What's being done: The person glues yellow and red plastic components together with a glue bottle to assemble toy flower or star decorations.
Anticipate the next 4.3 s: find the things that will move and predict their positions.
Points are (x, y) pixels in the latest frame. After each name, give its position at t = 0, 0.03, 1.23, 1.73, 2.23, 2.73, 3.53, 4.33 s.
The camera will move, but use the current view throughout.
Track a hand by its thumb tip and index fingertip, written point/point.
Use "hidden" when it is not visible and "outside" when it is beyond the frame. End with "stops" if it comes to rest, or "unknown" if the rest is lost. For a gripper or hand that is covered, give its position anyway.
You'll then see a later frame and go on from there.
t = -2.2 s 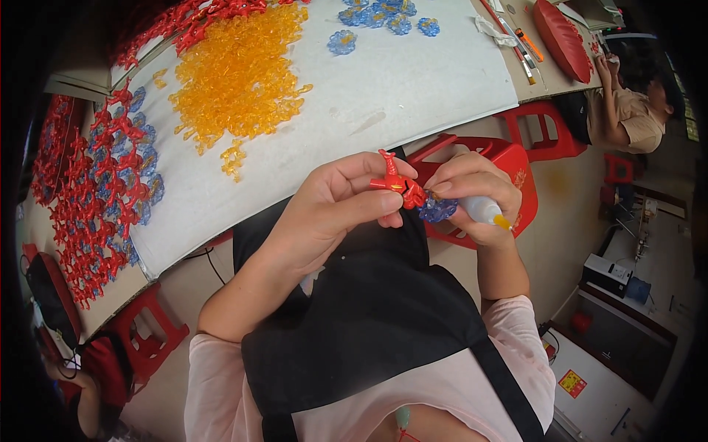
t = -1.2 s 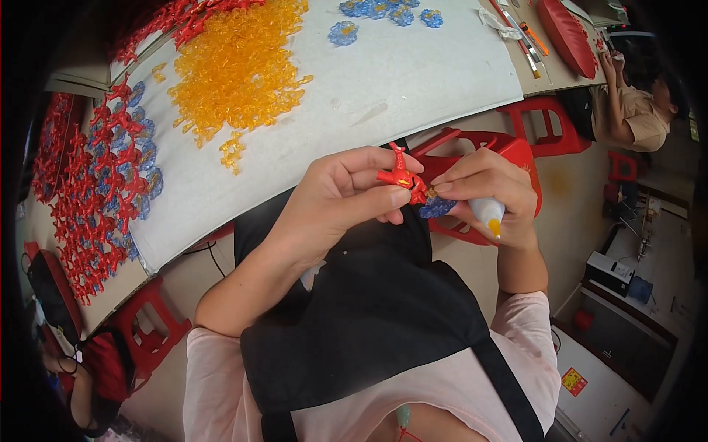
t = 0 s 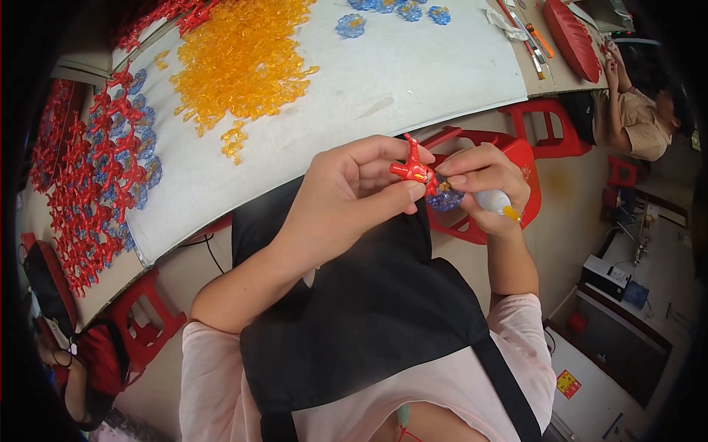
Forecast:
red plastic horse figure: (415, 170) (414, 170) (268, 121) (299, 136) (365, 154) (377, 166) (382, 171) (392, 184)
blue plastic flower base: (445, 198) (444, 196) hidden (458, 62) stops
blue plastic flower base: hidden hidden (350, 23) (407, 113) (437, 179) (418, 188) (418, 196) (415, 215)
glue bottle with yellow nozzle: (493, 201) (493, 202) (376, 45) (426, 154) (487, 170) (476, 181) (473, 197) (466, 214)
left hand: (419, 185)/(425, 160) (418, 183)/(424, 159) (277, 140)/(291, 109) (295, 147)/(324, 119) (342, 155)/(372, 137) (373, 172)/(389, 148) (384, 186)/(392, 158) (395, 193)/(403, 177)
right hand: (445, 199)/(451, 184) (444, 197)/(452, 182) (382, 50)/(356, 31) (424, 143)/(408, 122) (437, 181)/(446, 162) (426, 190)/(431, 171) (427, 193)/(427, 177) (426, 209)/(427, 200)

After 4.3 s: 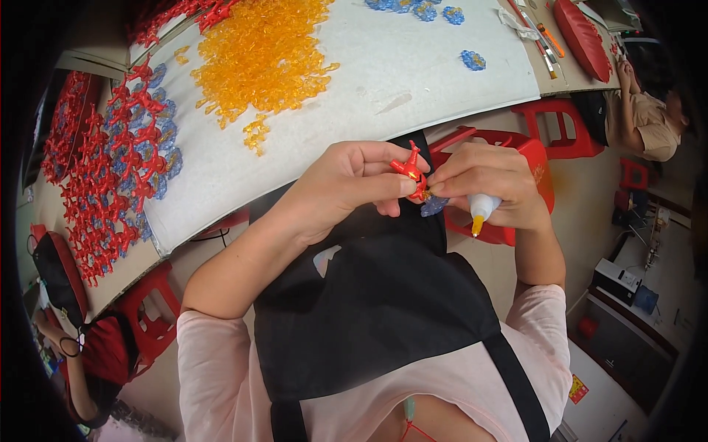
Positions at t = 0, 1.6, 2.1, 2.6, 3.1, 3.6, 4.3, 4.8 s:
red plastic horse figure: (413, 173) (404, 167) (405, 163) (205, 196) (150, 217) (159, 207) stops
blue plastic flower base: (434, 204) hidden (432, 193) (228, 181) (167, 212) (177, 204) stops
glue bottle with yellow nozzle: (482, 206) hidden (472, 197) (357, 167) (390, 54) (396, 59) stops
metal tweezers: (540, 39) (540, 39) (540, 39) (540, 39) (540, 39) (540, 39) (542, 84) (540, 117)
left hand: (414, 185)/(421, 170) (414, 186)/(420, 164) (405, 186)/(415, 161) (212, 210)/(201, 183) (153, 228)/(141, 202) (343, 206)/(354, 175) (458, 83)/(464, 41) (465, 80)/(484, 60)

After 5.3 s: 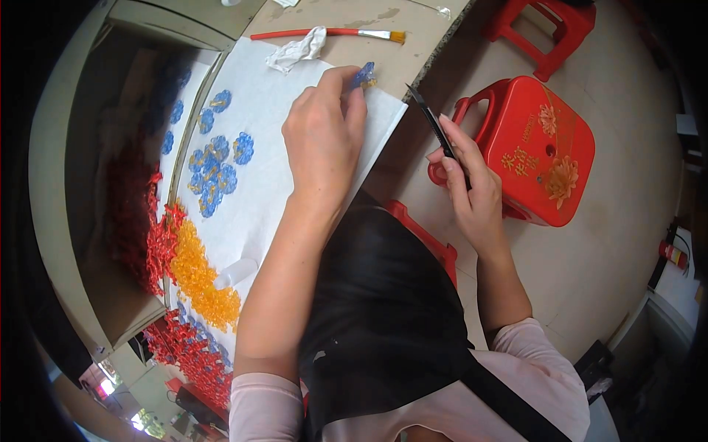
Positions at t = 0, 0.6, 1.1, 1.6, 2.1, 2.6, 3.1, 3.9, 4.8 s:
blue plastic flower base: (363, 76) (384, 80) (391, 77) stops
metal tweezers: (435, 124) (428, 133) (427, 133) (425, 130) (422, 122) (424, 117) (423, 114) (425, 104) (415, 104)
left hand: (354, 96)/(352, 81) (369, 94)/(366, 90) (372, 92)/(369, 90) (370, 91)/(373, 90) (372, 90)/(373, 86) (381, 90)/(381, 77) (379, 90)/(377, 84) stops
right hand: (450, 162)/(447, 124) (434, 174)/(435, 127) (437, 169)/(435, 124) (438, 165)/(436, 121) (443, 167)/(433, 123) (450, 166)/(435, 121) (452, 165)/(441, 115) (461, 155)/(444, 111) (453, 162)/(428, 113)

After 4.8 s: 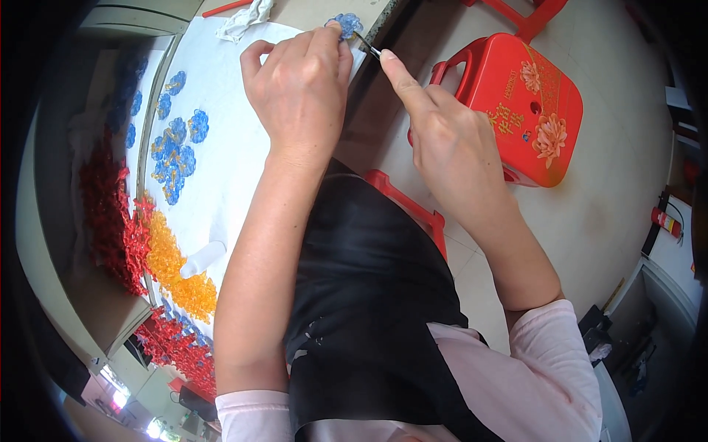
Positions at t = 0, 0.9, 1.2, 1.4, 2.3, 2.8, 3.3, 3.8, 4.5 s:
blue plastic flower base: (345, 25) (242, 88) (258, 119) (250, 123) (244, 140) stops
glue bottle with yellow nozzle: (204, 259) (204, 259) (204, 259) (204, 259) (210, 241) (262, 261) (283, 264) (276, 318) (264, 393)
metal tweezers: (374, 51) (426, 68) (444, 99) outside (248, 10) stops
red plastic horse figure: hidden hidden hidden hidden hidden hidden (132, 238) (216, 293) (231, 319)
left hand: (337, 41)/(332, 36) (240, 100)/(265, 90) (251, 120)/(265, 103) (252, 125)/(244, 105) (198, 320)/(193, 317) (149, 222)/(130, 221) (136, 240)/(124, 234) (209, 304)/(206, 278) (234, 329)/(227, 307)
right hand: (426, 114)/(391, 60) (430, 93)/(425, 61) (460, 102)/(443, 70) outside (226, 245)/(199, 225) (273, 268)/(244, 239) (289, 272)/(260, 239) (286, 326)/(278, 285) (280, 395)/(256, 389)

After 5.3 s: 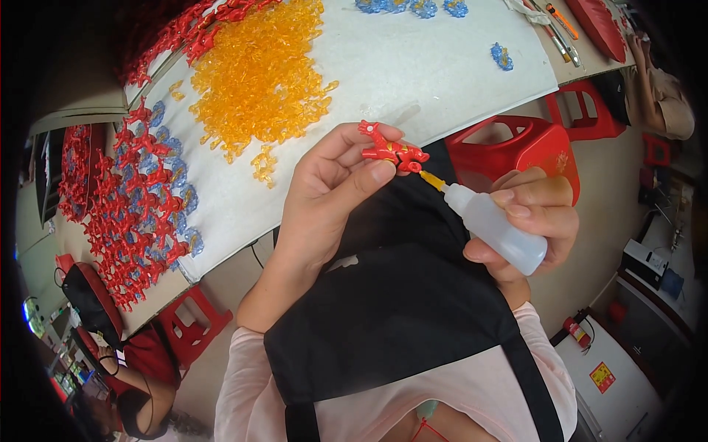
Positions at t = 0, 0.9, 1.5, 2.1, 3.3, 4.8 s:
blue plastic flower base: (501, 56) (501, 56) (501, 53) (505, 102) (481, 215) (484, 233)
glue bottle with yellow nozzle: (497, 228) (518, 197) (508, 92) (513, 141) (524, 178) (532, 218)
red plastic horse figure: (394, 151) (370, 135) (365, 133) (375, 136) (445, 189) (457, 199)
left hand: (390, 163)/(393, 130) (356, 147)/(369, 120) (355, 143)/(361, 118) (366, 143)/(374, 122) (441, 197)/(452, 179) (453, 200)/(462, 190)
right hand: (447, 258)/(510, 213) (478, 212)/(539, 181) (506, 92)/(499, 66) (505, 124)/(509, 109) (495, 208)/(493, 186) (487, 229)/(487, 216)

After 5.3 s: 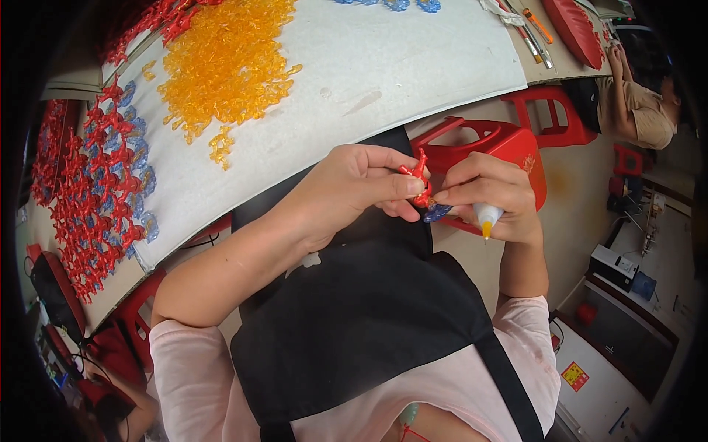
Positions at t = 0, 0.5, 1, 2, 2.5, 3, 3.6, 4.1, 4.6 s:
blue plastic flower base: (437, 211) (435, 201) (432, 197) (433, 197) (429, 189) (430, 189) (432, 184) (374, 153) (98, 214)
glue bottle with yellow nozzle: (488, 211) (481, 204) (479, 201) (478, 201) (475, 193) (475, 194) (477, 196) (507, 159) (469, 66)
red plastic horse figure: (419, 180) (413, 168) (408, 163) (410, 163) (407, 157) (409, 155) (415, 150) (350, 131) (85, 233)
left hand: (418, 183)/(423, 177) (420, 195)/(420, 166) (417, 189)/(418, 163) (418, 189)/(419, 166) (415, 180)/(418, 157) (417, 178)/(420, 155) (423, 175)/(425, 151) (349, 151)/(358, 127) (98, 231)/(84, 212)
right hand: (445, 208)/(442, 197) (436, 204)/(440, 184) (433, 199)/(436, 180) (432, 199)/(437, 181) (431, 190)/(435, 170) (431, 190)/(436, 171) (435, 186)/(439, 166) (467, 137)/(481, 118) (442, 54)/(442, 39)

